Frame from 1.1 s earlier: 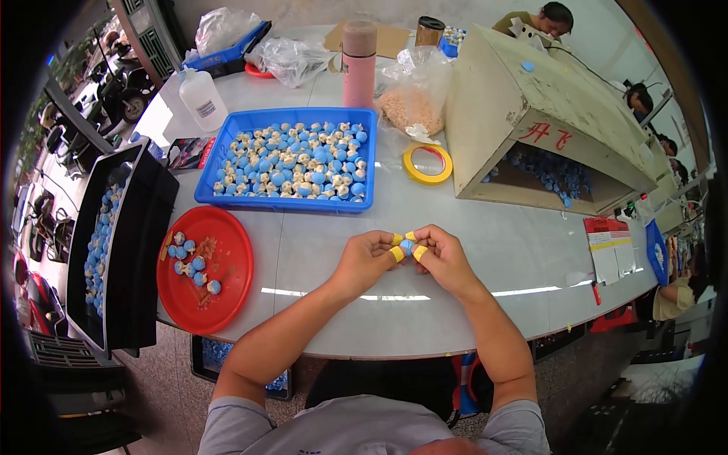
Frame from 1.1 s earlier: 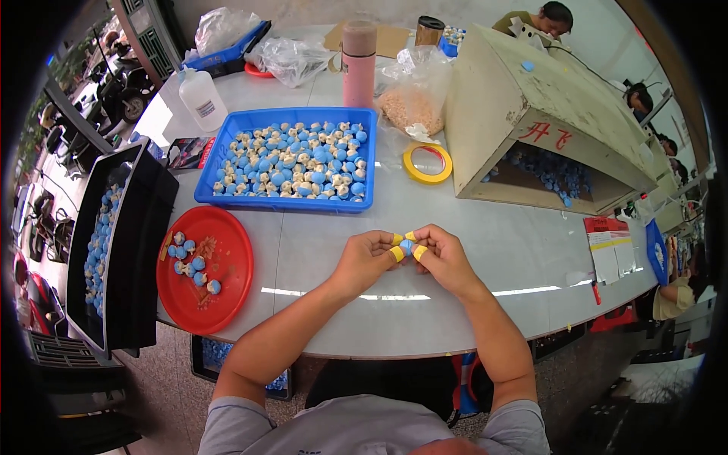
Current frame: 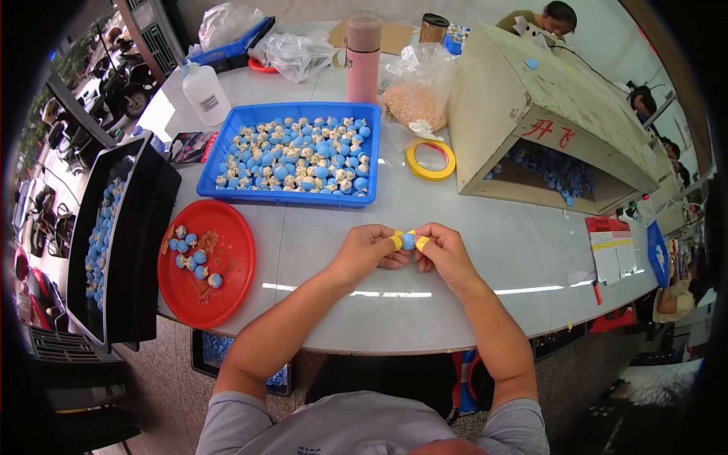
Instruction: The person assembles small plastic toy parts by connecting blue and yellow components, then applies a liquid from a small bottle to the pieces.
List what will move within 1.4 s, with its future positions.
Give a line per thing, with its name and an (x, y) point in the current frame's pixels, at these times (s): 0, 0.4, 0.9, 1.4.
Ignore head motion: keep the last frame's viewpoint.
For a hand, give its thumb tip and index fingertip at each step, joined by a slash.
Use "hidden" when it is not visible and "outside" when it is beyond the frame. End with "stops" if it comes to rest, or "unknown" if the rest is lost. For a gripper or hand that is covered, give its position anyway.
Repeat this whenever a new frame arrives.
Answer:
small blue and cream toy figure: (408, 241) (406, 243) (231, 237) hidden
left hand: (399, 237)/(404, 239) (408, 244)/(404, 238) (234, 241)/(223, 232) (221, 246)/(203, 221)
right hand: (418, 239)/(412, 239) (419, 237)/(414, 237) (468, 197)/(467, 195) (500, 173)/(506, 161)

